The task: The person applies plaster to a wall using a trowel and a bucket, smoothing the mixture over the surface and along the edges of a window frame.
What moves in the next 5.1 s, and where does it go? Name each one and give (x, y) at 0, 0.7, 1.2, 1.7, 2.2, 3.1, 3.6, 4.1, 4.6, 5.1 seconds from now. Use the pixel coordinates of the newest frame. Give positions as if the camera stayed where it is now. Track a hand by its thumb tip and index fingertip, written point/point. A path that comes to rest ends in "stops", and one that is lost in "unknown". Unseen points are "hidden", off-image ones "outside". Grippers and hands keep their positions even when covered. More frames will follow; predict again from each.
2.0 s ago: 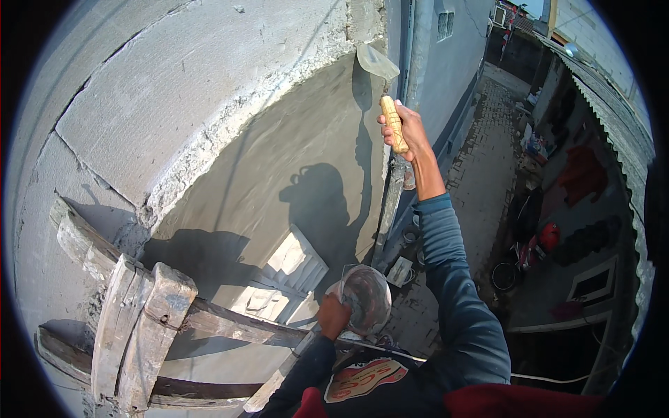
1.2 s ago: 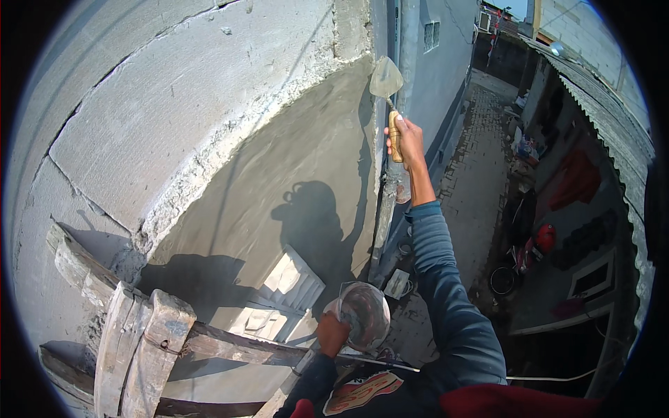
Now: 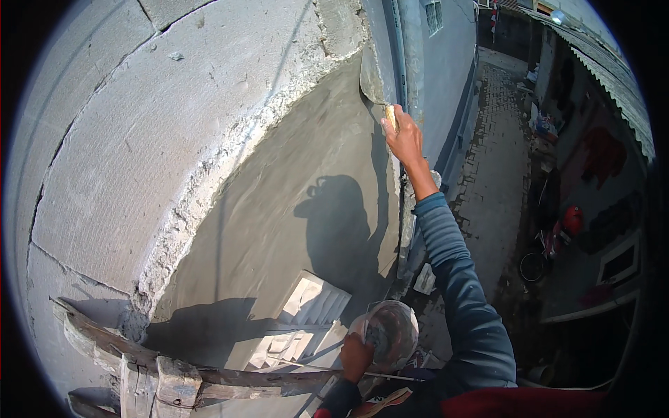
steel trowel with wooden handle: (374, 98) (378, 158) (325, 201) (300, 254) (338, 170) (445, 341) (437, 350) (427, 352) (422, 145) (349, 115)
plastic plaster bucket: (386, 335) (387, 337) (385, 339) (377, 342) (385, 337) (386, 325) (382, 321) (384, 316) (379, 323) (376, 328)
left hand: (368, 341)/(358, 339) (366, 341)/(357, 339) (367, 340)/(357, 338) (366, 338)/(356, 334) (369, 340)/(358, 336) (369, 329)/(361, 329) (362, 328)/(354, 328) (361, 324)/(354, 328) (357, 330)/(349, 329) (355, 335)/(346, 335)
right hand: (385, 120)/(395, 106) (385, 175)/(393, 164) (345, 221)/(353, 201) (323, 270)/(326, 253) (343, 195)/(349, 181) (457, 347)/(460, 347) (450, 353)/(443, 363) (442, 354)/(437, 361) (423, 171)/(421, 168) (360, 140)/(371, 121)

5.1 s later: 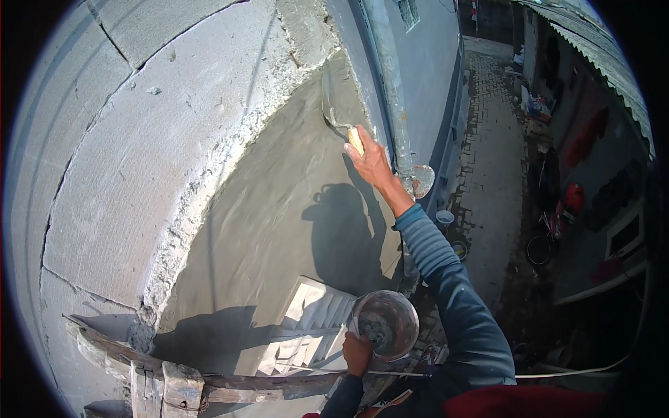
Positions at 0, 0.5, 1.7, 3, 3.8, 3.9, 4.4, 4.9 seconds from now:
steel trowel with wooden handle: (334, 120) (359, 115) (335, 103) (350, 127) (369, 153) (367, 161) (366, 168) (347, 137)
right hand: (348, 143)/(357, 123) (371, 135)/(378, 116) (342, 121)/(344, 121) (351, 141)/(355, 144) (376, 171)/(384, 154) (371, 178)/(380, 161) (366, 175)/(368, 176) (352, 154)/(354, 151)

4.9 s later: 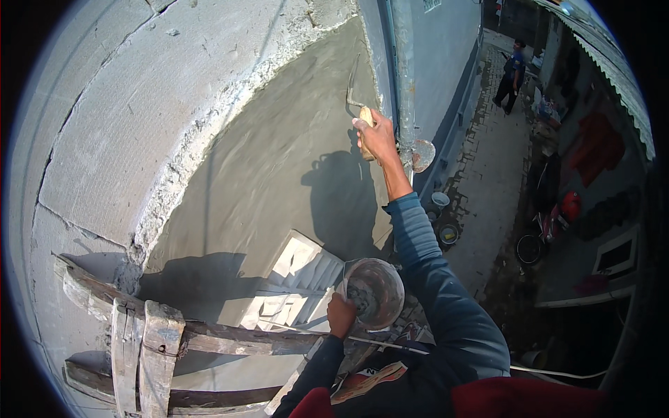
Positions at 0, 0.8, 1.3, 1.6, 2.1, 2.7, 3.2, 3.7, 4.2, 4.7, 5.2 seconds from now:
steel trowel with wooden handle: (352, 101) (366, 148) (358, 99) (351, 126) (338, 138) (312, 170) (412, 299) (390, 304) (390, 299) (414, 259) (339, 128)
right hand: (356, 118)/(358, 116) (367, 159)/(369, 162) (360, 117)/(362, 112) (354, 143)/(359, 134) (342, 161)/(351, 142) (328, 196)/(329, 176) (437, 303)/(433, 290) (405, 310)/(404, 306) (400, 309)/(395, 308) (429, 280)/(422, 272) (341, 148)/(353, 134)

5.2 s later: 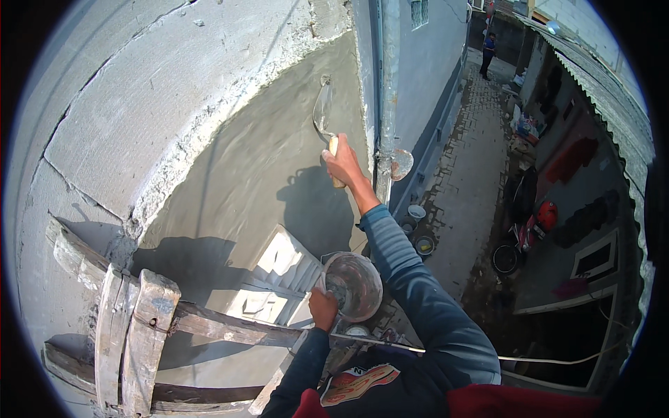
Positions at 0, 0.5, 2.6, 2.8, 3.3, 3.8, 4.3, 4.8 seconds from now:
steel trowel with wooden handle: (323, 131) (309, 192) (283, 194) (343, 142) (294, 198) (305, 141) (340, 153) (326, 160)
right hand: (324, 149)/(335, 137) (311, 213)/(318, 205) (312, 201)/(316, 190) (347, 159)/(349, 153) (309, 215)/(312, 203) (320, 159)/(324, 151) (339, 175)/(343, 168) (327, 184)/(330, 176)

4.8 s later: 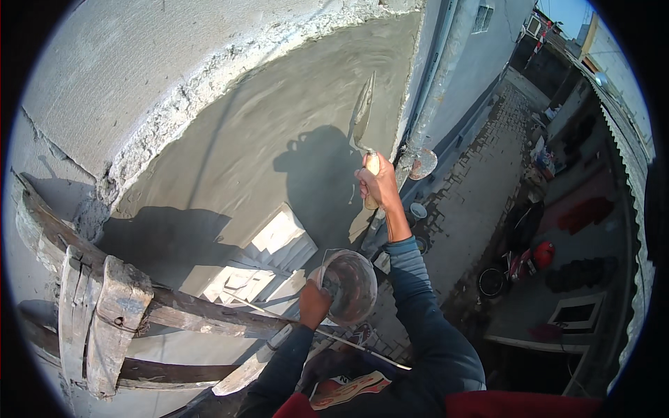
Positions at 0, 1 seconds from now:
steel trowel with wooden handle: (362, 144) (413, 85)
right hand: (356, 171)/(361, 163) (411, 105)/(416, 102)

